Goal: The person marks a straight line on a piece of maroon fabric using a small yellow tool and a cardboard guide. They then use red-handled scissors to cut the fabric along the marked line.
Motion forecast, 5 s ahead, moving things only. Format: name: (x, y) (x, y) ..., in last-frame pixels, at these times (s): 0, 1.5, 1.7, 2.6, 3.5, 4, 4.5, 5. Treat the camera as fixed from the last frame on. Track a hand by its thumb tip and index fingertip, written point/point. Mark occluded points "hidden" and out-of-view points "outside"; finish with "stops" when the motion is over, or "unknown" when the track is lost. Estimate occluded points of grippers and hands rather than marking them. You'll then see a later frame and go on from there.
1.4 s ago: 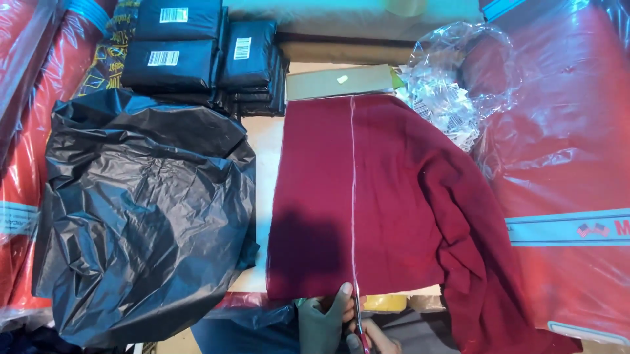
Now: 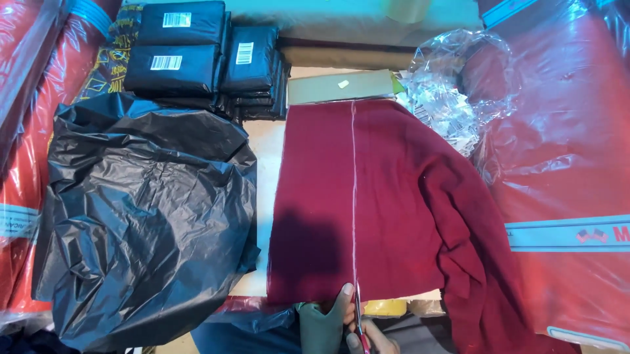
red-handled scissors: (359, 325) (359, 322) (361, 317) (361, 310) (359, 309) (362, 302) stops
left hand: (348, 285)/(354, 308) (347, 286)/(350, 307) (349, 285)/(344, 301) (349, 286)/(336, 288) (351, 286)/(332, 279) (347, 282)/(334, 292) (346, 285)/(335, 295) (344, 287)/(322, 280)
right hand: (351, 333)/(348, 332) (347, 328)/(348, 325) (351, 325)/(346, 326) (349, 314)/(348, 326) (347, 310)/(347, 325) (351, 303)/(347, 320) stops

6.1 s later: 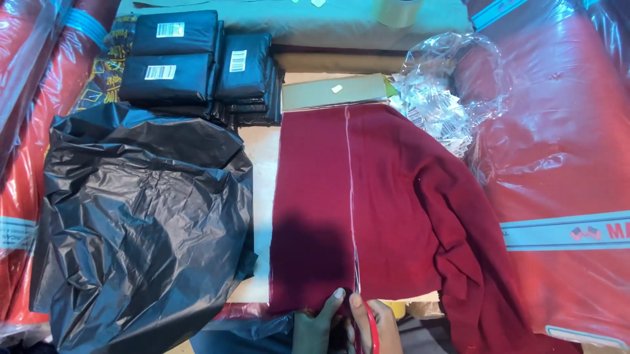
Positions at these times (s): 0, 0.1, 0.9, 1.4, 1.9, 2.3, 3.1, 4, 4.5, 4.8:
red-handled scissors: (359, 296) (359, 295) (364, 327) (378, 299) (383, 288) (383, 289) (367, 302) (359, 294) (359, 296) (357, 282)
left hand: (341, 291)/(326, 287) (341, 292)/(330, 290) (337, 303)/(346, 315) (351, 283)/(341, 253) (347, 277)/(340, 253) (337, 281)/(347, 267) (345, 271)/(337, 266) (346, 264)/(342, 263) stops
right hand: (353, 294)/(356, 333) (351, 294)/(356, 333) (357, 331)/(353, 349) (366, 304)/(364, 307) (364, 291)/(363, 282) (366, 290)/(364, 284) (357, 310)/(358, 315) (351, 293)/(345, 318) (344, 293)/(353, 316) (347, 278)/(348, 310)

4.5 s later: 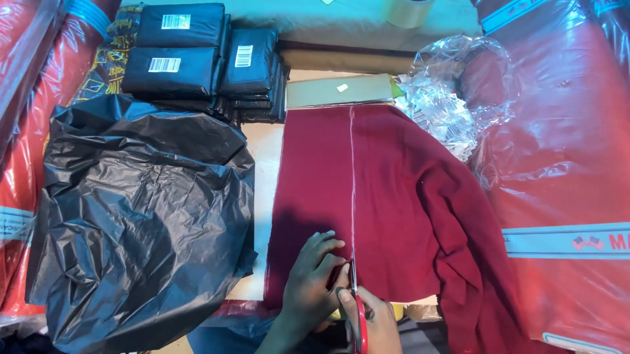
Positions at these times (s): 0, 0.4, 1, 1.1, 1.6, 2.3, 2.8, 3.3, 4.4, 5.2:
red-handled scissors: (356, 295) (355, 281) (356, 279) (355, 275) (354, 275) (355, 273) (351, 271) (351, 269) stops
left hand: (345, 263)/(342, 264) (346, 263)/(343, 263) (344, 268)/(342, 266) (344, 268)/(341, 266) (343, 267)/(342, 264) (341, 265)/(335, 267) (338, 265)/(334, 268) (337, 266)/(333, 266) (333, 265)/(331, 265) (344, 253)/(345, 232)
right hand: (342, 292)/(350, 315) (345, 277)/(346, 308) (347, 273)/(345, 303) (344, 270)/(345, 300) (347, 269)/(346, 300) (345, 263)/(345, 295) (342, 263)/(343, 293) (342, 266)/(349, 295) (346, 272)/(340, 280) (343, 268)/(341, 285)

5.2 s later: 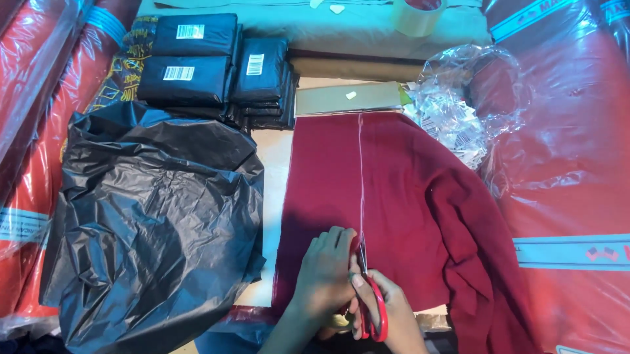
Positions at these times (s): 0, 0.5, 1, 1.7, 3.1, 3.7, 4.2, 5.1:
red-handled scissors: (364, 275) (364, 273) (362, 268) (362, 263) (362, 256) (362, 256) (362, 252) (362, 247)
right hand: (352, 275)/(349, 293) (352, 272)/(356, 297) (349, 263)/(356, 290) (348, 258)/(360, 285) (348, 248)/(356, 278) (350, 248)/(355, 276) (349, 243)/(351, 269) (348, 243)/(358, 268)

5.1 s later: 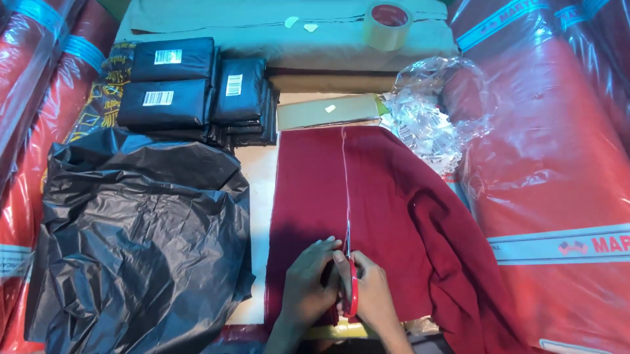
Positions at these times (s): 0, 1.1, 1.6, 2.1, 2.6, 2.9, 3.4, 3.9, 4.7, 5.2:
red-handled scissors: (349, 259) (351, 250) (351, 244) (350, 245) (351, 245) (353, 245) (353, 246) (354, 247) (355, 251) (368, 258)
left hand: (337, 264)/(340, 246) (337, 264)/(341, 253) (336, 262)/(338, 255) (336, 263)/(339, 256) (336, 264)/(338, 256) (336, 264)/(337, 258) (335, 264)/(336, 258) (333, 264)/(335, 258) (318, 258)/(318, 252) (344, 243)/(342, 230)
right hand: (336, 255)/(346, 280) (338, 242)/(345, 272) (338, 235)/(341, 265) (337, 235)/(342, 267) (338, 235)/(341, 264) (348, 229)/(344, 264) (344, 234)/(343, 264) (352, 231)/(340, 261) (343, 243)/(350, 274) (356, 255)/(368, 280)

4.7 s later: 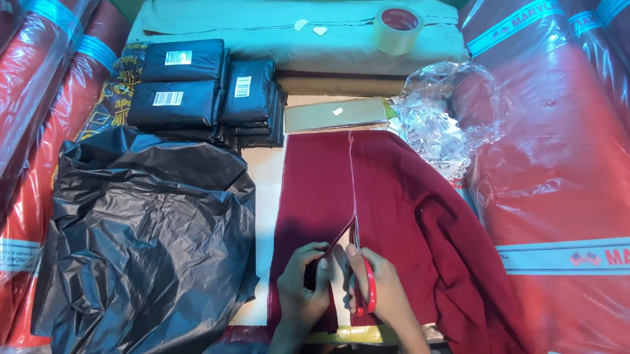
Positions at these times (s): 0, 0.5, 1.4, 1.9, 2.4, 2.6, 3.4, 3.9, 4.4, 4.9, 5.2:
red-handled scissors: (360, 255) (373, 261) (381, 264) (365, 254) (357, 247) (359, 243) (359, 234) (359, 236) (360, 232) (360, 233) (360, 227)
left hand: (323, 261)/(323, 255) (350, 246)/(347, 232) (349, 224)/(349, 215) (348, 224)/(348, 221) (348, 230)/(351, 223) (348, 230)/(350, 224) (345, 228)/(347, 224) (347, 229)/(347, 223) (342, 228)/(345, 225) (351, 211)/(351, 204) (350, 216)/(351, 206)
right hand: (349, 246)/(355, 277) (361, 258)/(373, 284) (368, 266)/(383, 282) (357, 246)/(356, 278) (344, 238)/(352, 270) (349, 232)/(352, 268) (347, 218)/(354, 257) (347, 219)/(356, 258) (345, 217)/(356, 255) (347, 218)/(357, 256) (347, 213)/(354, 252)

